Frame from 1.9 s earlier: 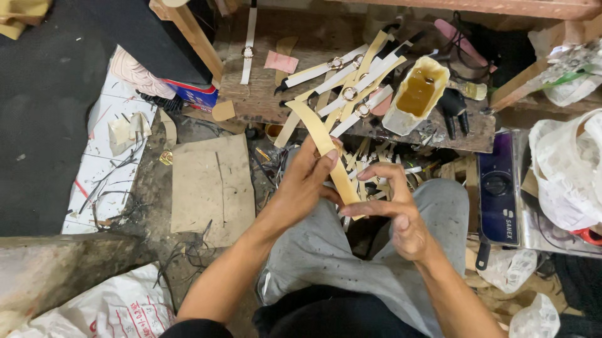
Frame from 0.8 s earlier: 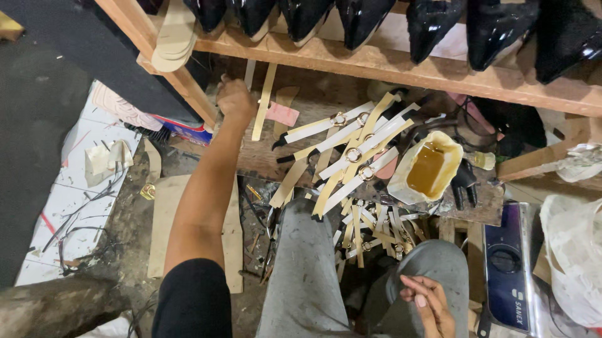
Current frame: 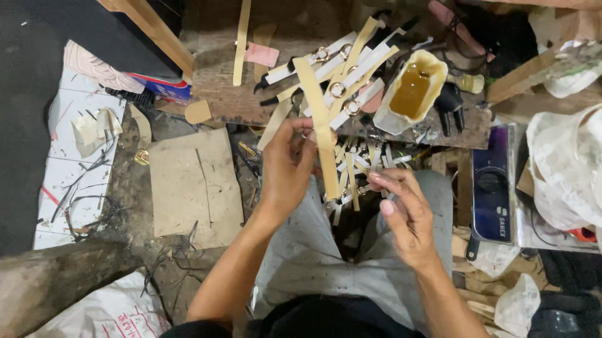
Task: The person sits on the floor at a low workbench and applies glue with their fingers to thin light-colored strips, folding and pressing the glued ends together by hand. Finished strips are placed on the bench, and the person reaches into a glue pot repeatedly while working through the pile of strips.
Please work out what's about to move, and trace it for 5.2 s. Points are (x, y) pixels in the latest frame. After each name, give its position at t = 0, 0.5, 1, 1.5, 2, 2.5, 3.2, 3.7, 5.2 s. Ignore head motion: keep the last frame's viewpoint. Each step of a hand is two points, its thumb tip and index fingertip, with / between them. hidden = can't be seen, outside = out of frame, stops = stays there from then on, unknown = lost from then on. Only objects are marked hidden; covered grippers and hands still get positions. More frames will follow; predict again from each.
cream and white strap with ring buckle: (241, 45) (241, 45) (241, 45) (241, 45) (241, 45) (241, 45) (224, 37) stops
cream and white strap with ring buckle: (322, 131) (398, 210) (390, 221) (348, 189) (224, 54) (215, 20) (212, 38) stops
cream and white strap with ring buckle: (321, 54) (321, 54) (321, 54) (321, 54) (321, 54) (321, 54) (321, 54) (321, 54) (324, 175)
left hand: (314, 135)/(316, 124) (379, 195)/(377, 167) (370, 192)/(365, 164) (344, 174)/(336, 153) (226, 50)/(225, 35) (230, 45)/(212, 23) (266, 41)/(258, 33) (314, 57)/(314, 59) (330, 181)/(332, 162)
right hand: (384, 204)/(375, 181) (392, 195)/(423, 141) (415, 273)/(373, 220) (392, 270)/(363, 231) (416, 233)/(411, 213) (418, 243)/(420, 230) (406, 242)/(413, 223) (401, 236)/(409, 216) (369, 202)/(386, 162)

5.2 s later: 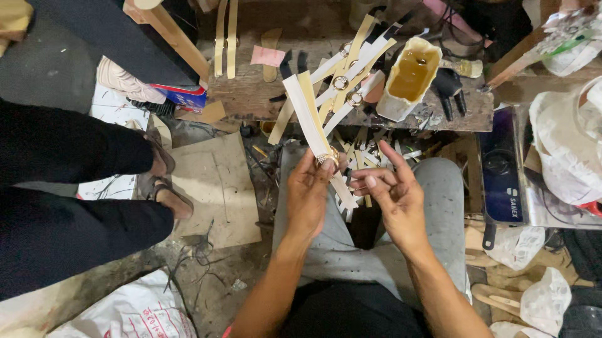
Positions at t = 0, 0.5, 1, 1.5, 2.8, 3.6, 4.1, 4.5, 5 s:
cream and white strap with ring buckle: (325, 157) (341, 166) (336, 177) (340, 172) (376, 160) (335, 162) (306, 150) (335, 152) (329, 152)
cream and white strap with ring buckle: (320, 131) (340, 173) (319, 169) (323, 170) (299, 211) (282, 170) stops
left hand: (330, 162)/(332, 145) (331, 169)/(338, 144) (316, 170)/(322, 152) (320, 177)/(321, 164) (302, 211)/(295, 201) (328, 175)/(336, 175) (300, 165)/(310, 165) (326, 168)/(336, 167) (318, 165)/(327, 165)
right hand: (367, 179)/(382, 141) (351, 172)/(375, 128) (345, 181)/(368, 134) (349, 189)/(391, 133) (387, 160)/(414, 121) (405, 99)/(411, 74) (403, 102)/(411, 115) (436, 212)/(355, 190) (438, 233)/(359, 222)

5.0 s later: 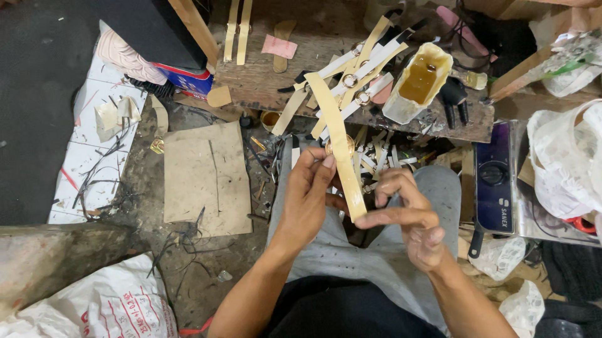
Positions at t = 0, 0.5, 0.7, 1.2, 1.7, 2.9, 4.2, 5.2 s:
cream and white strap with ring buckle: (340, 147) (347, 146) (390, 153) (380, 216) (344, 157) (339, 162) (259, 13) (258, 18)
left hand: (329, 159)/(336, 160) (331, 163)/(338, 163) (370, 203)/(368, 194) (366, 221)/(370, 231) (344, 158)/(346, 169) (346, 157)/(351, 168) (259, 28)/(262, 36) (274, 188)/(271, 184)
right hand: (445, 233)/(363, 219) (407, 200)/(382, 175) (388, 177)/(423, 111) (388, 204)/(383, 149) (441, 240)/(376, 199) (401, 261)/(360, 216) (415, 233)/(418, 218) (429, 172)/(446, 144)

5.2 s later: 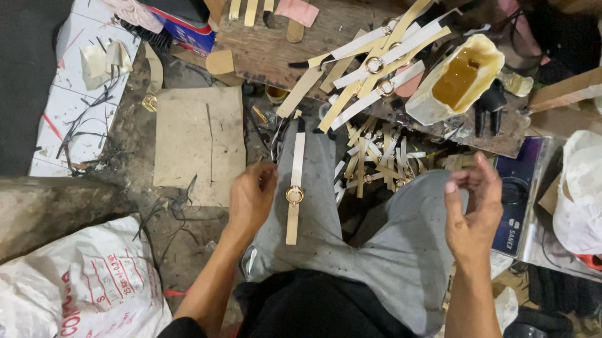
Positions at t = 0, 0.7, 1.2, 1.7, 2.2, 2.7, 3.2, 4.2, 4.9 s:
cream and white strap with ring buckle: (294, 195) (291, 213) (402, 233) (415, 271) (405, 253) (415, 317) (407, 233) (403, 190) (377, 180)
left hand: (275, 173)/(273, 167) (277, 222)/(284, 219) (372, 191)/(372, 198) (367, 192)/(371, 200) (371, 197)/(373, 203) (356, 227)/(359, 246) (367, 183)/(363, 191) (382, 176)/(375, 170) (367, 160)/(358, 157)
right hand: (450, 182)/(477, 154) (458, 77)/(468, 75) (500, 303)/(390, 227) (485, 301)/(378, 244) (470, 252)/(416, 210) (415, 249)/(416, 177) (481, 305)/(412, 236) (422, 275)/(403, 228) (407, 300)/(376, 231)

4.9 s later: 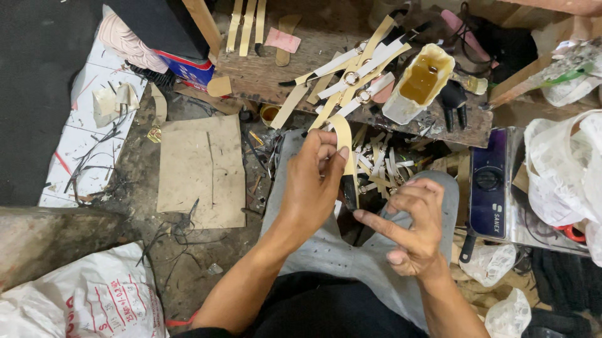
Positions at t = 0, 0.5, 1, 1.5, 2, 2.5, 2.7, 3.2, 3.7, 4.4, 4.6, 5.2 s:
cream and white strap with ring buckle: (341, 131) (292, 71) (279, 2) (276, 14) stops
cream and white strap with ring buckle: (350, 77) (350, 77) (350, 77) (350, 77) (350, 77) (327, 84) (320, 90) (337, 93) (296, 115) (282, 150) (293, 144) (356, 122)
cream and white strap with ring buckle: hidden hidden hidden hidden hidden hidden (335, 62) (337, 71) (348, 78) (362, 74) stops
left hand: (346, 148)/(339, 147) (289, 99)/(291, 87) (280, 14)/(276, 8) (267, 40)/(261, 40) (341, 88)/(337, 84) (328, 97)/(318, 94) (320, 101)/(311, 92) (336, 129)/(332, 110) (304, 139)/(308, 130) (283, 180)/(289, 181) (289, 170)/(296, 172) (351, 158)/(355, 164)
right hand: (391, 258)/(361, 210) (408, 216)/(389, 195) (394, 233)/(398, 218) (381, 224)/(386, 205) (382, 216)/(386, 198) (400, 190)/(405, 173) (410, 152)/(417, 131) (354, 109)/(406, 53) (360, 95)/(399, 58) (396, 98)/(422, 105) (415, 95)/(429, 102) (437, 215)/(369, 174)

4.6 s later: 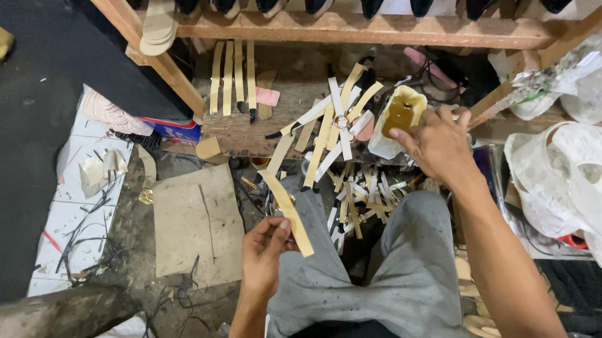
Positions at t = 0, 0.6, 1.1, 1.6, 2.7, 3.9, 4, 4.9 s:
cream and white strap with ring buckle: (287, 208) (343, 192) (342, 198) (334, 191) (367, 220) (347, 195) (344, 195) (310, 168)
left hand: (286, 224)/(293, 224) (345, 212)/(350, 217) (336, 211)/(345, 219) (331, 208)/(340, 210) (360, 249)/(364, 248) (350, 201)/(352, 210) (348, 200)/(351, 209) (310, 175)/(315, 179)
right hand: (392, 135)/(406, 137) (440, 268)/(365, 225) (430, 261)/(360, 242) (422, 262)/(368, 248) (397, 218)/(410, 168) (433, 268)/(370, 233) (428, 274)/(369, 239) (396, 260)/(376, 240)

